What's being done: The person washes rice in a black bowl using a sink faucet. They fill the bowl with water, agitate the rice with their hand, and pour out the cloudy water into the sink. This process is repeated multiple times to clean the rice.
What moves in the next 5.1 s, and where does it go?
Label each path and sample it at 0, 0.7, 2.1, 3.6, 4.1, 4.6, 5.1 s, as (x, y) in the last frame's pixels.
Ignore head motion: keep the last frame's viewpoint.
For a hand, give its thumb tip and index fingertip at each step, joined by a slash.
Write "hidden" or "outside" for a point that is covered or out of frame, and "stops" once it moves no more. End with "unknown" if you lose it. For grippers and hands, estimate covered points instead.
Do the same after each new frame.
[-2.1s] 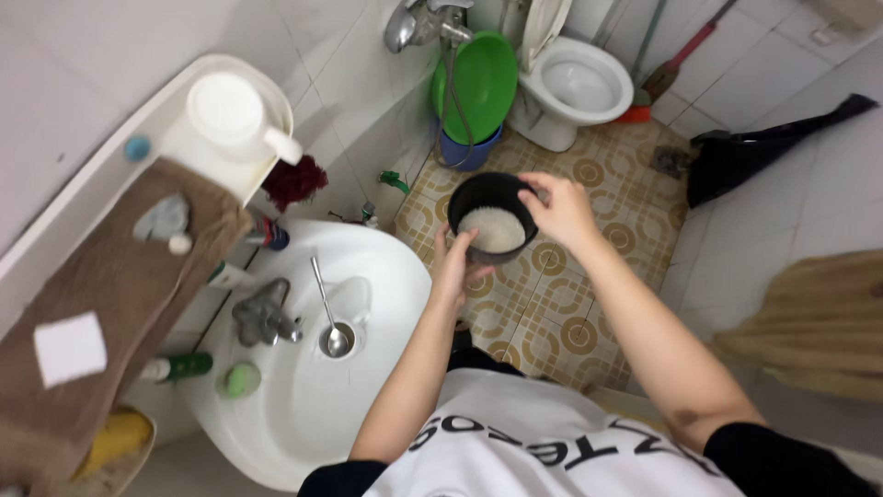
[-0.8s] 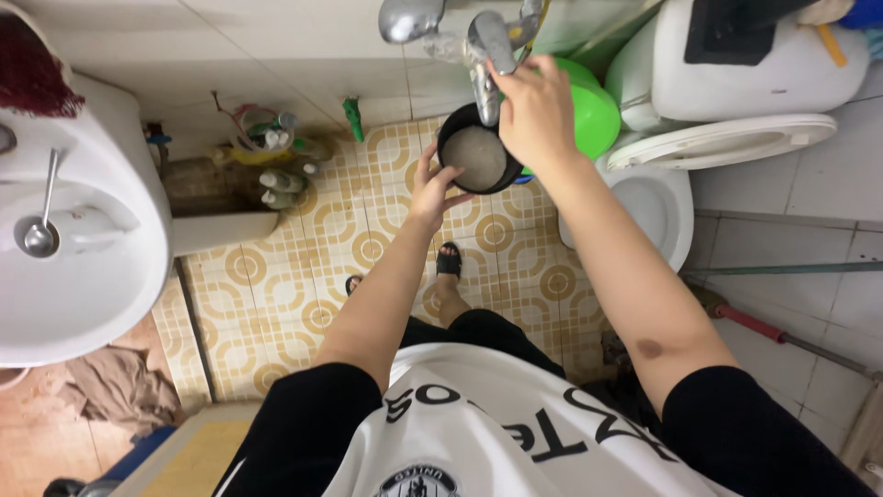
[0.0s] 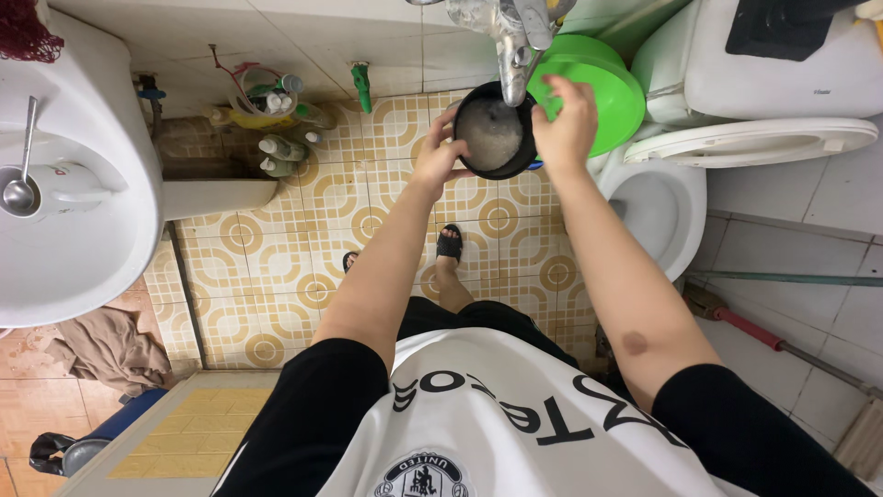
black bowl of rice: (495, 131) (519, 129) (501, 122) (329, 128) (260, 151) (252, 140) (244, 140)
chrome faucet lever: (534, 19) (534, 19) (537, 23) outside stops
left hand: (465, 152)/(456, 110) (479, 96)/(501, 69) (471, 129)/(461, 98) (274, 147)/(294, 127) (205, 174)/(234, 149) (223, 172)/(222, 141) (225, 175)/(211, 142)
right hand: (540, 110)/(549, 84) (545, 143)/(543, 120) (557, 53)/(544, 19) (339, 144)/(334, 141) (321, 148)/(288, 121) (311, 124)/(309, 122) (247, 173)/(228, 170)

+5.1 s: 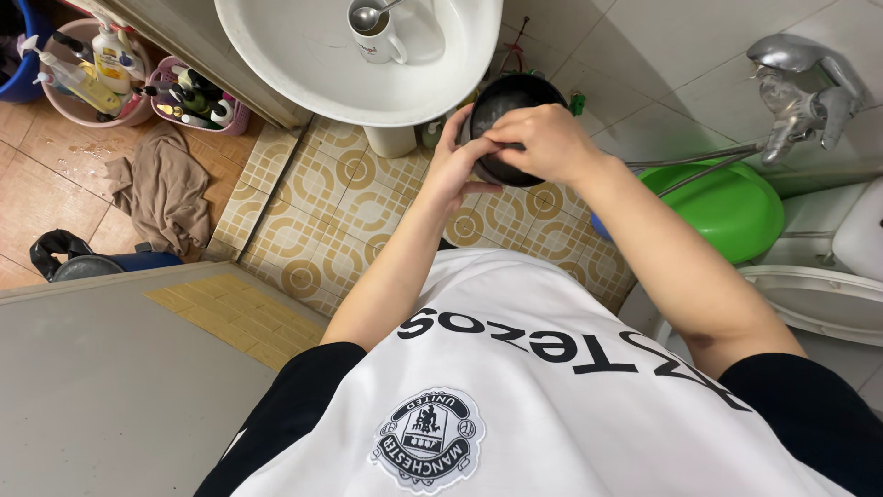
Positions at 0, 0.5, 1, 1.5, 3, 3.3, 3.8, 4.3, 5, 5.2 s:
black bowl of rice: (520, 128) (520, 125) (528, 127) (535, 127) (544, 141) (540, 141) (530, 134) (511, 135) (482, 121) (479, 115)
left hand: (492, 142)/(470, 106) (482, 110)/(475, 105) (490, 112)/(479, 110) (497, 108)/(491, 104) (509, 118)/(500, 116) (503, 119)/(497, 117) (490, 112)/(483, 112) (472, 116)/(466, 111) (436, 111)/(432, 110) (437, 109)/(430, 105)
right hand: (503, 153)/(488, 139) (509, 158)/(506, 120) (535, 143)/(532, 142) (530, 157)/(529, 156) (536, 157)/(524, 130) (524, 172)/(522, 172) (496, 152)/(490, 155) (492, 149)/(486, 141) (464, 146)/(461, 147) (489, 138)/(488, 139)

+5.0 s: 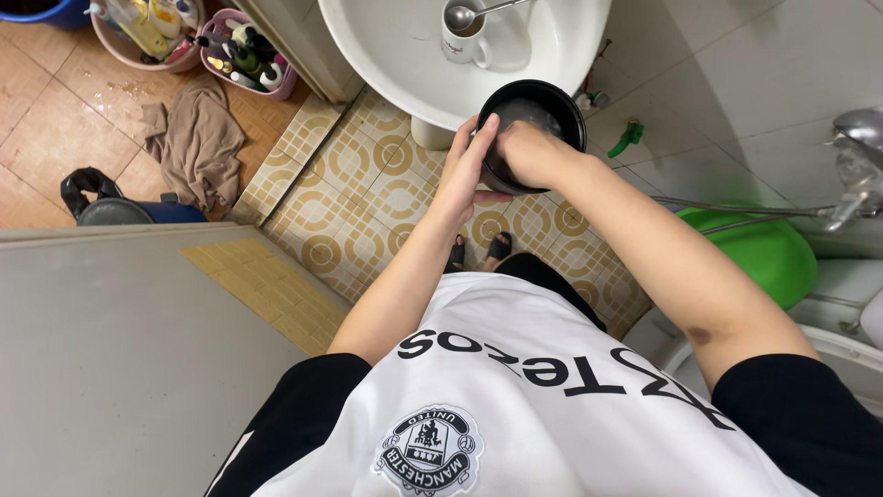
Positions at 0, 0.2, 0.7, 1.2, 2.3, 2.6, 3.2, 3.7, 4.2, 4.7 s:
black bowl of rice: (531, 135) (530, 129) (536, 119) (544, 113) (557, 109) (560, 109) (560, 107) (550, 108) (544, 115) (558, 108)
left hand: (490, 118)/(482, 116) (493, 117)/(481, 111) (499, 107)/(482, 100) (505, 102)/(484, 98) (520, 92)/(505, 90) (523, 94)/(509, 90) (523, 92)/(509, 89) (508, 92)/(502, 88) (501, 98)/(499, 98) (510, 90)/(527, 98)
right hand: (505, 157)/(501, 157) (530, 153)/(528, 154) (524, 147)/(523, 151) (515, 142)/(513, 145) (520, 130)/(518, 125) (555, 128)/(554, 126) (541, 130)/(544, 130) (547, 146)/(522, 142) (583, 96)/(588, 52) (602, 93)/(586, 54)

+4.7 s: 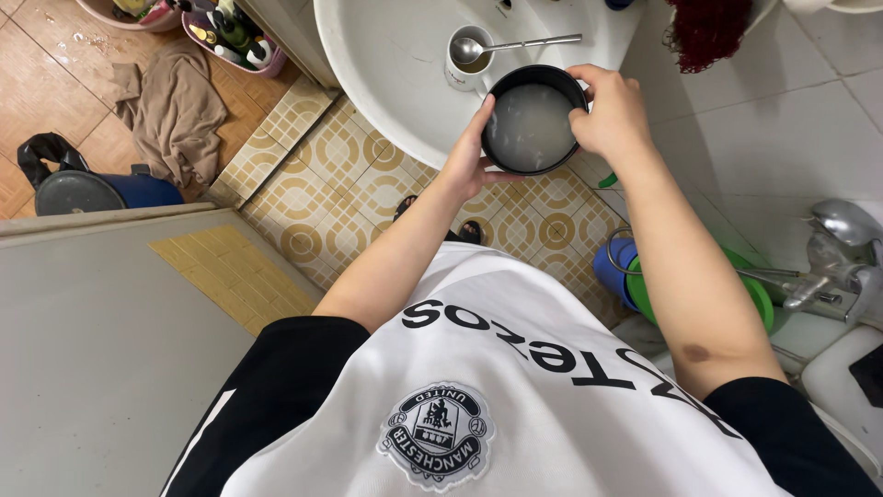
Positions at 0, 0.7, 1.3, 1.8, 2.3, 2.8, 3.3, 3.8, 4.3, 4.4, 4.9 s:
black bowl of rice: (534, 120) (552, 109) (562, 100) (563, 99) (565, 96) stops
left hand: (489, 95)/(507, 106) (489, 96)/(507, 84) (499, 115)/(507, 77) (514, 120)/(510, 108) (521, 122)/(516, 116) (521, 120)/(509, 113) (523, 122)/(511, 115) (523, 123)/(518, 116) (525, 121)/(525, 114) stops
right hand: (577, 111)/(566, 70) (594, 96)/(588, 60) (608, 85)/(595, 48) (605, 87)/(595, 49) (604, 86)/(599, 43) (600, 86)/(596, 40) (598, 83)/(594, 35) (596, 82)/(590, 37) stops

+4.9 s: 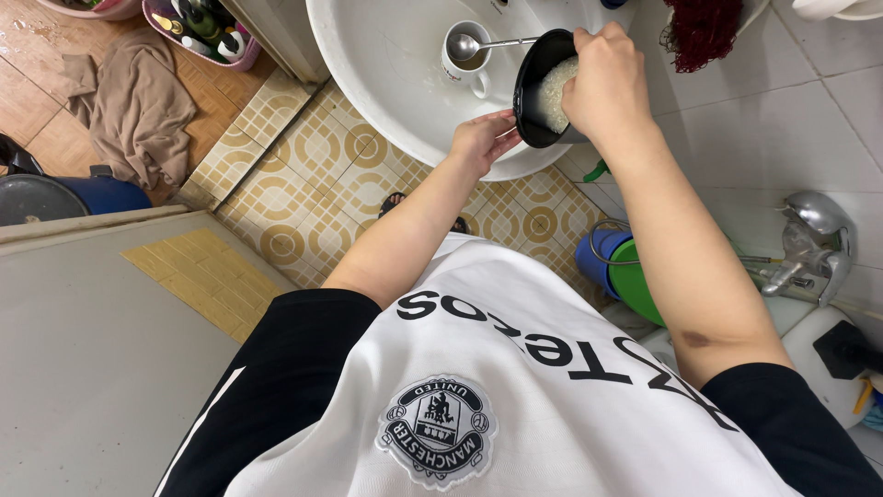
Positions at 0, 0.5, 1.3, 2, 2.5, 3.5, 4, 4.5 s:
black bowl of rice: (555, 88) (551, 91) (549, 92) (562, 110) (568, 193) (611, 296) (609, 306) (601, 312)
chrome faucet lever: (835, 276) (835, 276) (835, 276) (835, 276) (835, 276) (737, 306) (730, 301) (680, 286)
left hand: (514, 115)/(518, 109) (515, 119)/(518, 112) (516, 120)/(519, 113) (499, 109)/(507, 102) (546, 199)/(553, 137) (598, 301)/(591, 261) (590, 307)/(587, 272) (584, 305)/(595, 277)
right hand: (581, 80)/(580, 36) (580, 81)/(576, 44) (574, 84)/(573, 48) (605, 118)/(612, 79) (590, 233)/(611, 209) (649, 315)/(696, 307) (696, 325)/(721, 306) (622, 306)/(623, 303)

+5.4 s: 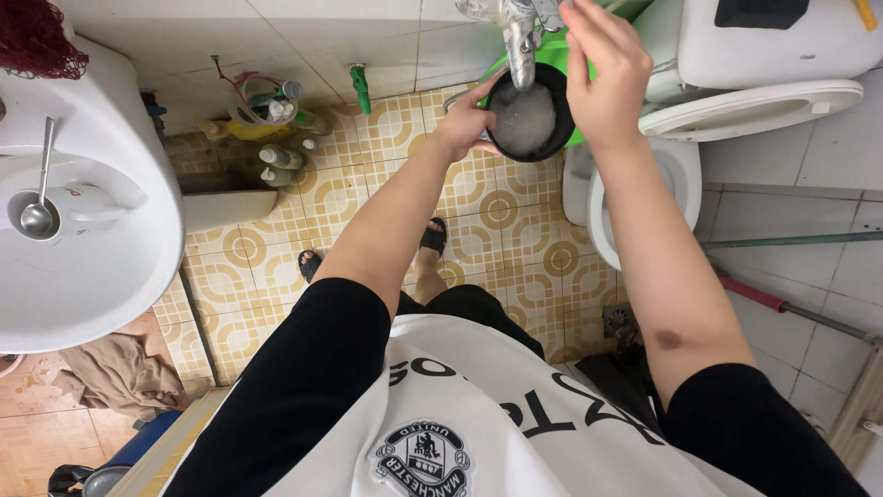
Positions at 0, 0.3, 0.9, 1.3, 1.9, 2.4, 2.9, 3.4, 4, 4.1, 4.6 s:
black bowl of rice: (530, 113) (533, 117) (525, 111) (479, 111) (371, 128) (276, 156) (245, 165) (242, 163) (237, 164) (237, 165) (227, 171)
chrome faucet lever: (549, 11) (547, 9) (540, 13) outside outside outside hidden hidden hidden hidden hidden
left hand: (496, 124)/(505, 72) (499, 128)/(509, 80) (492, 126)/(499, 69) (454, 143)/(435, 86) (358, 183)/(319, 121) (271, 204)/(227, 158) (243, 210)/(200, 167) (239, 208)/(203, 167) (231, 211)/(196, 167) (226, 209)/(195, 167) (191, 192)/(187, 164)
right hand: (579, 38)/(567, 7) (564, 35)/(553, 20) (554, 57)/(546, 43) (490, 117)/(486, 94) (389, 168)/(366, 159) (321, 139)/(319, 134) (295, 182)/(300, 183) (257, 197)/(262, 191) (261, 192)/(264, 191) (269, 187)/(276, 187) (270, 178)/(268, 182)

